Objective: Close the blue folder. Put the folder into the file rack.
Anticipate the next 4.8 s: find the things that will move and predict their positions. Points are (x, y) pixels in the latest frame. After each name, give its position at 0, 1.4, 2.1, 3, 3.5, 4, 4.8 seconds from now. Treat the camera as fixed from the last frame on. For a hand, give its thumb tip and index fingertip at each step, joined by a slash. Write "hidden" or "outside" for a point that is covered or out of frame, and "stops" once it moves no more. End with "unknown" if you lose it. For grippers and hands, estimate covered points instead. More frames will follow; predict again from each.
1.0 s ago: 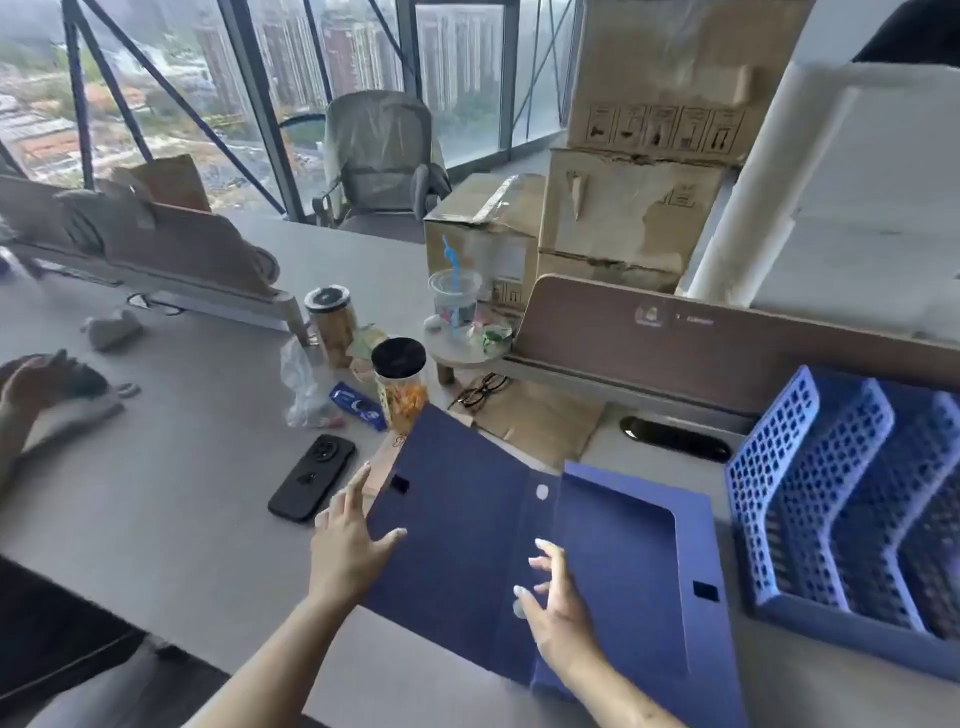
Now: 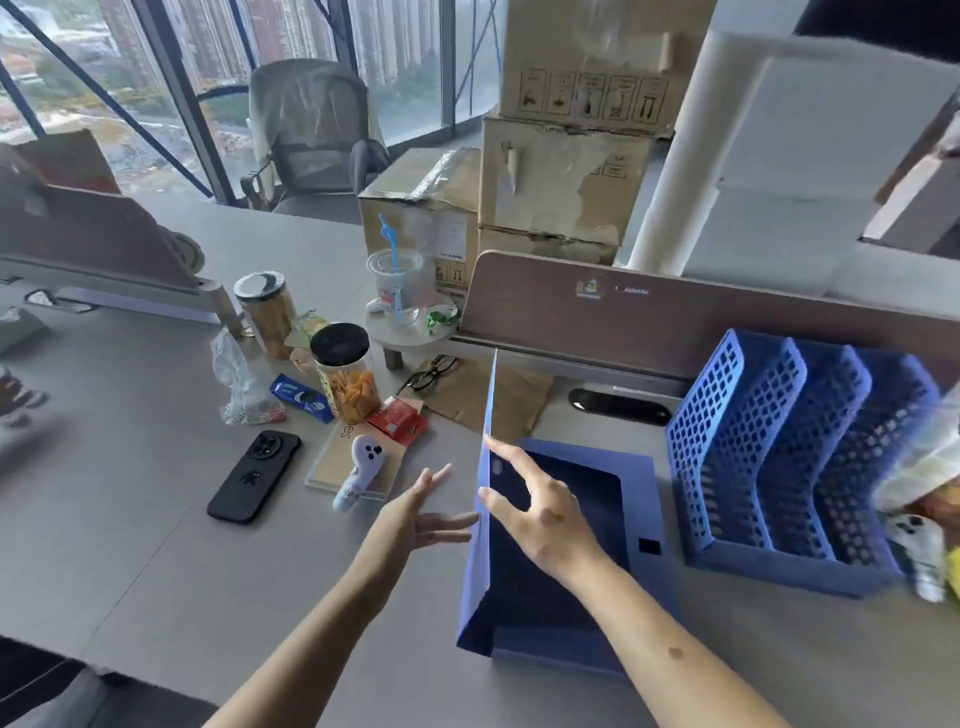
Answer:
blue box folder: (558, 540) (596, 555) (598, 554) (616, 500) (831, 519) outside (858, 400)
left hand: (433, 466)/(453, 460) (590, 579)/(537, 496) (593, 580)/(540, 495) (591, 545)/(552, 444) (770, 564)/(704, 424) outside/(873, 330) (863, 407)/(832, 296)
right hand: (484, 487)/(485, 436) (651, 611)/(675, 572) (658, 576)/(671, 566) (689, 515)/(716, 502) (906, 528)/(948, 516) outside (817, 463)/(881, 460)

